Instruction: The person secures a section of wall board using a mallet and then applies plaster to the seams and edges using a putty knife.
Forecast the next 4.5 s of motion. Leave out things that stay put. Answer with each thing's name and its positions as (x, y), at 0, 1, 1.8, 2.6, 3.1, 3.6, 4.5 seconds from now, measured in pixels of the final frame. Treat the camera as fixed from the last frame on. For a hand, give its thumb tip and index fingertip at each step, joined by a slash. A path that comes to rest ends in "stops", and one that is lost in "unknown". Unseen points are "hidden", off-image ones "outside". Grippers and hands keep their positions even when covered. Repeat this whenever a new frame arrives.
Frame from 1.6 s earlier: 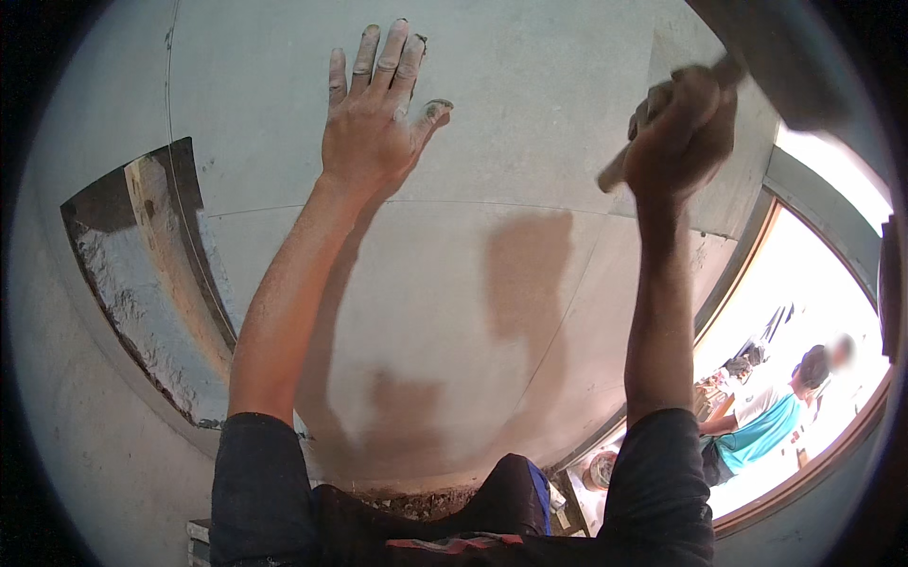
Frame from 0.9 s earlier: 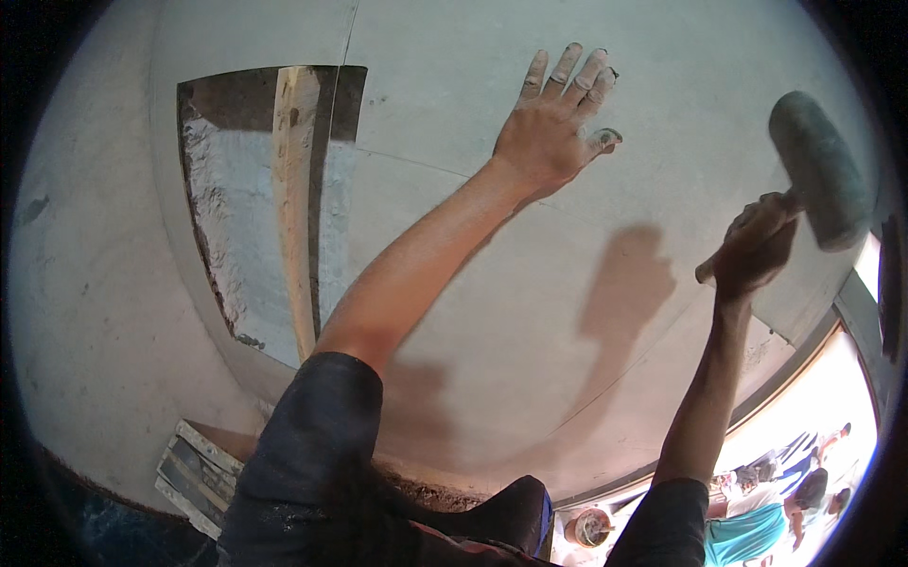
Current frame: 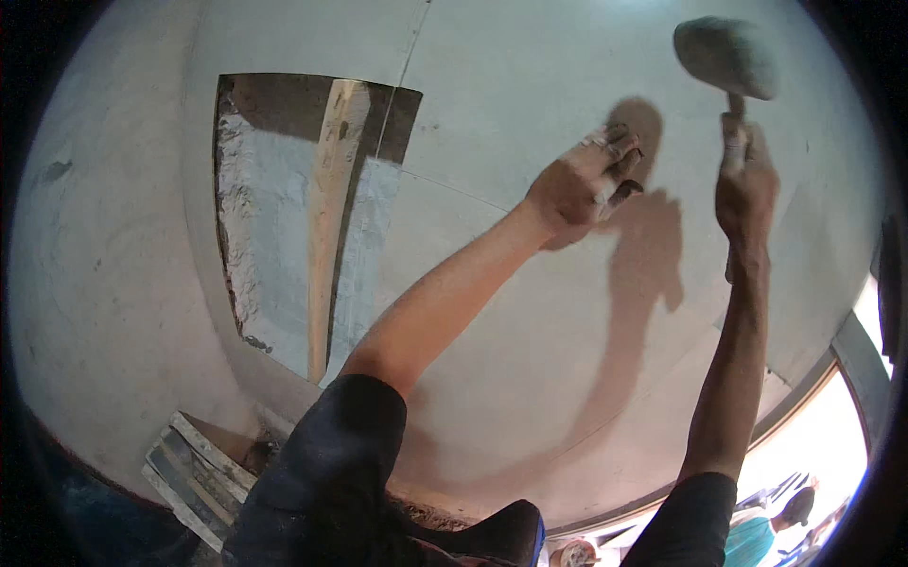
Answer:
rubber mallet with wooden handle: (728, 68) (617, 40) (562, 79) (572, 88) (556, 111) (630, 141) (659, 193)
left hand: (633, 190)/(636, 150) (611, 211)/(599, 150) (614, 218)/(606, 164) (420, 174)/(415, 177) (420, 173)/(410, 179) (419, 171)/(405, 161) (504, 193)/(484, 140)
right hand: (736, 122)/(733, 111) (610, 90)/(630, 89) (595, 127)/(622, 130) (590, 136)/(613, 139) (576, 172)/(602, 173) (635, 191)/(650, 194) (652, 245)/(664, 245)

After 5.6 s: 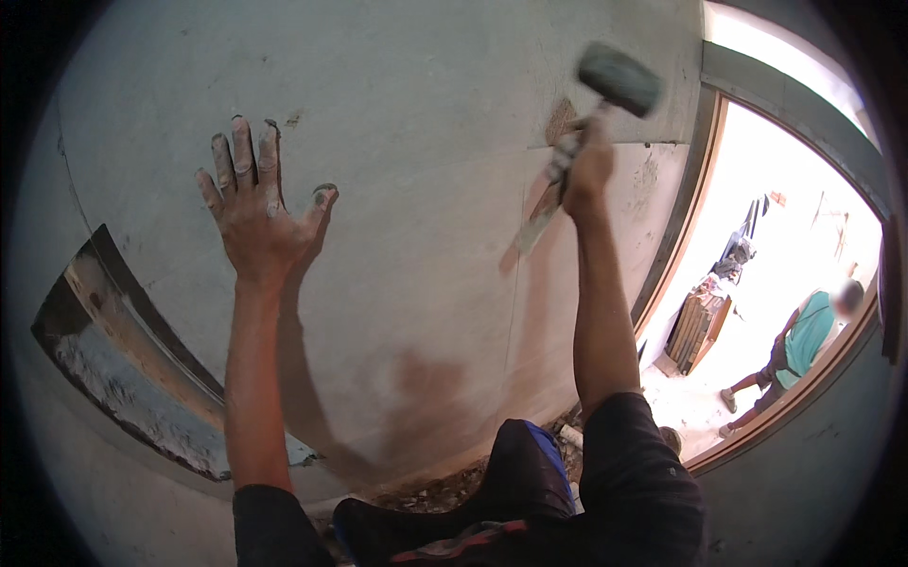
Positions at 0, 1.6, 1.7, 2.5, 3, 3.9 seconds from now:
rubber mallet with wooden handle: (616, 85) (482, 34) (485, 33) outside outside outside
right hand: (599, 112)/(572, 125) (479, 77)/(489, 78) (479, 77)/(489, 79) (519, 45)/(513, 45) (485, 17)/(490, 14) (472, 23)/(481, 26)

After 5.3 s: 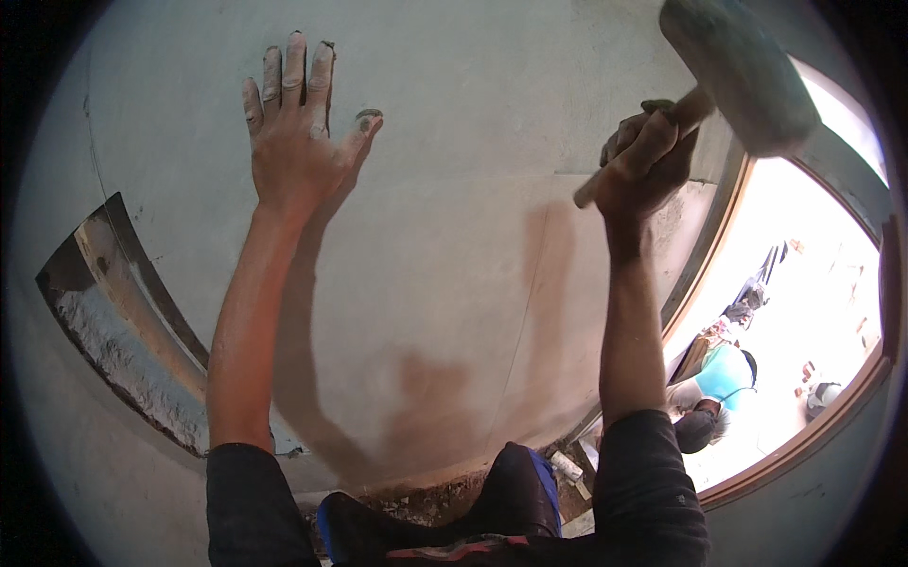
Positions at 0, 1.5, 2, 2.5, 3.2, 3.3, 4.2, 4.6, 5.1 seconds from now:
rubber mallet with wooden handle: (731, 79) outside outside (593, 10) outside outside (428, 55) (201, 121) (208, 148)
left hand: (374, 113)/(329, 50) (401, 117)/(349, 47) (383, 123)/(328, 55) (388, 114)/(334, 47) (387, 119)/(331, 51) (391, 116)/(336, 48) (268, 227)/(203, 207) (244, 263)/(178, 246) (253, 264)/(179, 247)
right hand: (627, 109)/(625, 95) (585, 74)/(595, 54) (589, 48)/(589, 54) (567, 67)/(572, 71) (559, 55)/(561, 64) (566, 55)/(565, 66) (454, 132)/(452, 142) (227, 223)/(231, 183) (252, 193)/(269, 176)

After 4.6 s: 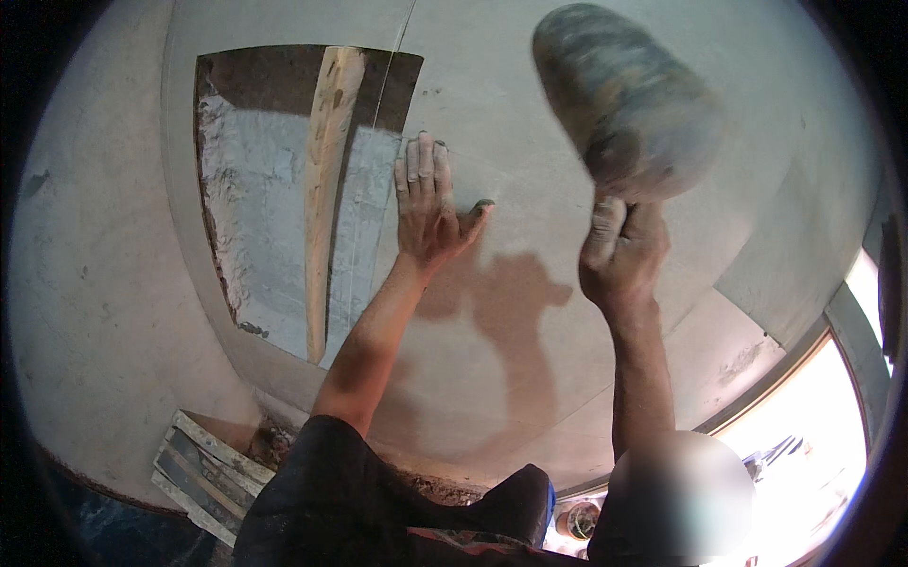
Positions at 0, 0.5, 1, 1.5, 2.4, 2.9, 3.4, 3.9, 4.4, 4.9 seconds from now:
rubber mallet with wooden handle: (629, 113) (537, 101) (581, 137) (599, 140) (769, 289) (758, 283) (750, 278) (748, 281) (741, 278) (752, 270)
left hand: (490, 203)/(440, 145) (492, 209)/(448, 148) (464, 200)/(424, 138) (428, 143)/(390, 121) (410, 136)/(383, 119) (403, 137)/(370, 121) (409, 134)/(377, 119) (412, 148)/(389, 136) (624, 220)/(647, 173) (636, 233)/(660, 187)
right hand: (597, 191)/(612, 168) (558, 165)/(572, 163) (586, 201)/(601, 201) (596, 212)/(608, 215) (751, 303)/(734, 308) (749, 306)/(732, 315) (734, 301)/(722, 311) (736, 307)/(720, 314) (729, 306)/(714, 313) (742, 305)/(725, 316)

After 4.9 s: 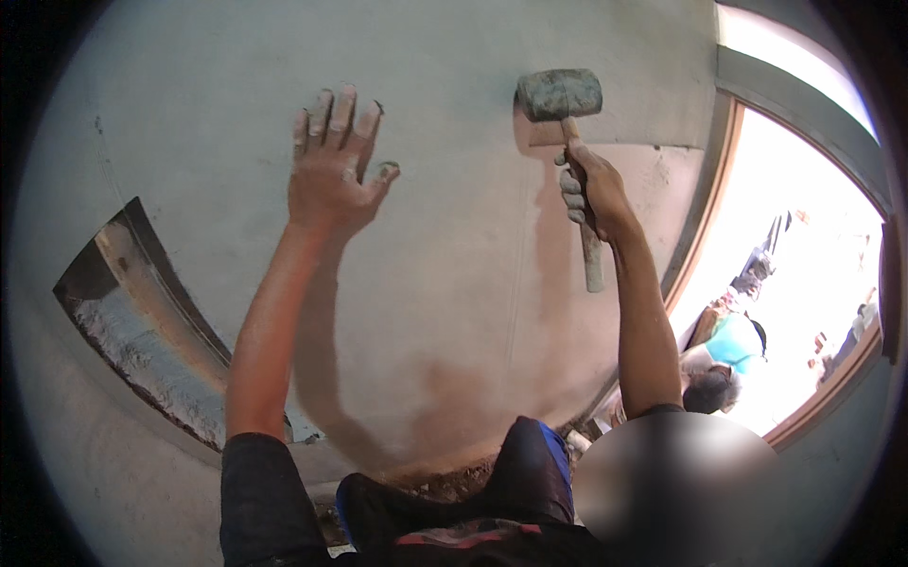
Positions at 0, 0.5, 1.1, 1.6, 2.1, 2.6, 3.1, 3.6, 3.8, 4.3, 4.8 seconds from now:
rubber mallet with wooden handle: (562, 102) (563, 111) outside outside outside outside outside hidden outside outside hidden
left hand: (394, 168)/(377, 112) (373, 49)/(329, 2) unknown
right hand: (577, 144)/(567, 168) (568, 150)/(557, 167) outside outside outside outside outside unknown

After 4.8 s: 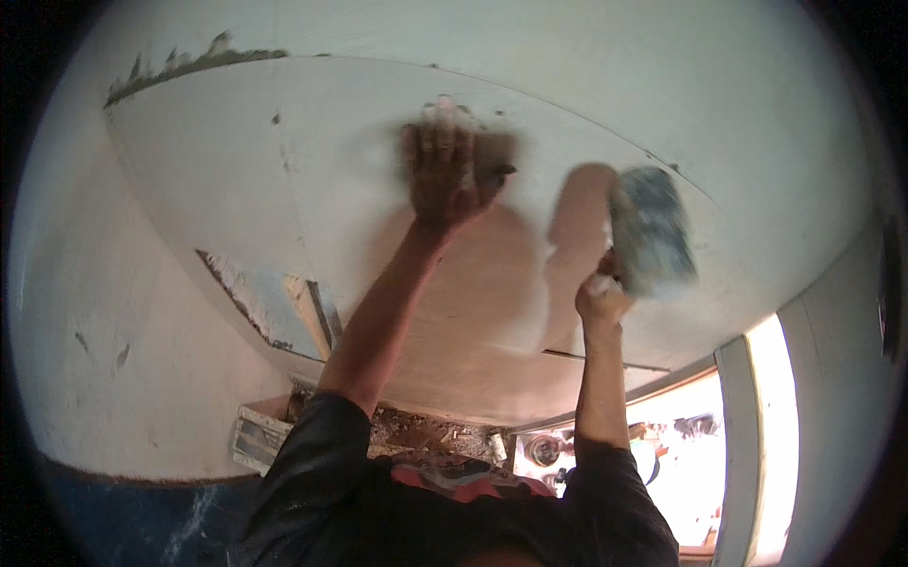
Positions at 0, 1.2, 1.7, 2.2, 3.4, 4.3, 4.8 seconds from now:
rubber mallet with wooden handle: (650, 237) (595, 196) (384, 159) (391, 158) (469, 171) (602, 252) (616, 250)
left hand: (507, 175)/(467, 116) (537, 201)/(501, 148) (523, 181)/(505, 161) (522, 182)/(510, 163) (523, 201)/(508, 169) (531, 200)/(492, 153) (532, 198)/(491, 149)
right hand: (601, 249)/(605, 243) (576, 244)/(588, 219) (444, 186)/(454, 144) (462, 186)/(465, 153) (520, 202)/(531, 178) (595, 264)/(623, 247) (605, 285)/(620, 277)

